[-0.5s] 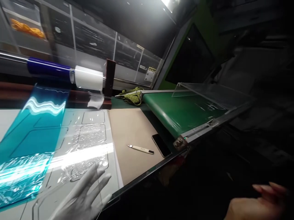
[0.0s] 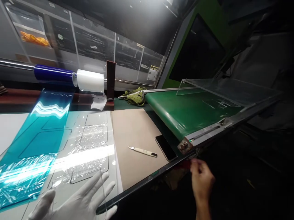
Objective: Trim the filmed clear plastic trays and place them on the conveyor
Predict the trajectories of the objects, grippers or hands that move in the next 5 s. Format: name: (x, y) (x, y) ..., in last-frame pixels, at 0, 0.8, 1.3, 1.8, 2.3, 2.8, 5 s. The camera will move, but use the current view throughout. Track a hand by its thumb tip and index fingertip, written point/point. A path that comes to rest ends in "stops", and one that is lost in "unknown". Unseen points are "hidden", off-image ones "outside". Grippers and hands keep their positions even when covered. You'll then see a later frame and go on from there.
craft knife: (143, 152) (112, 193) (99, 213) (110, 211) (118, 203) (147, 148) hidden
clear plastic tray: hidden outside outside outside (105, 217) (87, 199) (96, 119)
right hand: (194, 158)/(192, 160) (110, 192)/(102, 209) outside outside outside/(118, 219) (139, 146)/(139, 143) (100, 122)/(92, 103)

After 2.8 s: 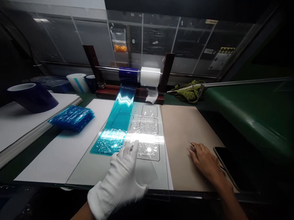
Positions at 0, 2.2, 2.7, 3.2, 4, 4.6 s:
craft knife: (202, 155) hidden hidden hidden (184, 159) (184, 159)
clear plastic tray: (140, 171) (149, 110) stops
blue-filmed plastic tray: (109, 142) (109, 142) (109, 142) (110, 144) (92, 160) (85, 204)
blue film strip: (120, 114) (120, 114) (120, 114) (115, 116) (100, 128) (107, 134)
right hand: (192, 149)/(192, 145) (152, 113)/(150, 95) (170, 110)/(177, 103) (169, 131)/(175, 122) (104, 167)/(94, 176) (89, 215)/outside

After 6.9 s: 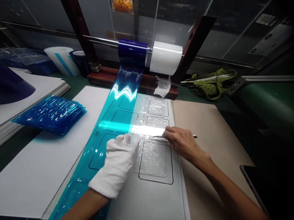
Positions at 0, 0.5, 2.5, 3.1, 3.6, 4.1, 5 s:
craft knife: (178, 135) (209, 184) (192, 192) (197, 146) (221, 190) outside outside
clear plastic tray: (158, 107) (158, 107) (158, 107) (158, 107) (157, 112) (154, 192) (153, 164)
filmed plastic tray: (153, 159) (155, 159) (106, 153) stops
filmed plastic tray: (156, 125) (156, 125) (156, 125) (156, 128) (158, 140) outside (146, 206)
clear film strip: (161, 90) (161, 90) (161, 90) (161, 93) (158, 96) (158, 128) (147, 88)
right hand: (169, 134)/(167, 141) (196, 172)/(195, 174) (191, 168)/(191, 166) (175, 139)/(177, 143) (179, 143)/(170, 152) (224, 193)/(201, 183) (149, 175)/(149, 183)

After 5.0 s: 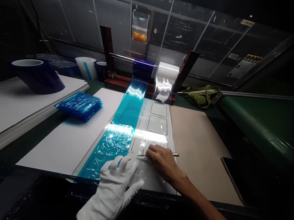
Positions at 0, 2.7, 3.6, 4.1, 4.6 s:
craft knife: (157, 155) (137, 160) (158, 165) hidden hidden
blue-filmed plastic tray: (94, 169) (110, 170) (108, 175) (88, 163) (67, 150)
filmed plastic tray: (147, 177) (131, 116) stops
left hand: (142, 178)/(138, 163) (87, 166)/(85, 161) (77, 183)/(68, 205) unknown
right hand: (151, 153)/(151, 159) (127, 154)/(125, 159) (153, 163)/(152, 167) unknown

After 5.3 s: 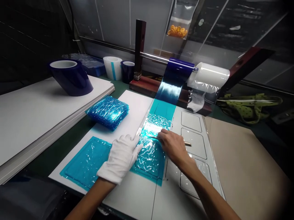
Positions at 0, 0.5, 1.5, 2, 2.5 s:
craft knife: (171, 141) (206, 186) outside outside outside
filmed plastic tray: (149, 159) (150, 161) (158, 209) (91, 171) (94, 161)
left hand: (142, 144)/(139, 137) (157, 177)/(145, 140) unknown
right hand: (163, 136)/(160, 141) (187, 169)/(183, 171) outside unknown

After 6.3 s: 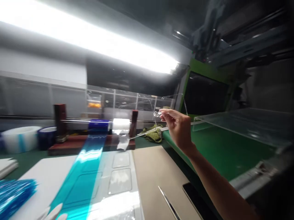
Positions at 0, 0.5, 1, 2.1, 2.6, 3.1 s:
pair of clear trays joined by a sprue: (158, 114) (94, 71) (69, 69) (37, 85) outside outside
right hand: (163, 113)/(158, 113) (107, 72)/(101, 68) (83, 84)/(74, 76) (152, 153)/(148, 144) outside/(145, 201) unknown

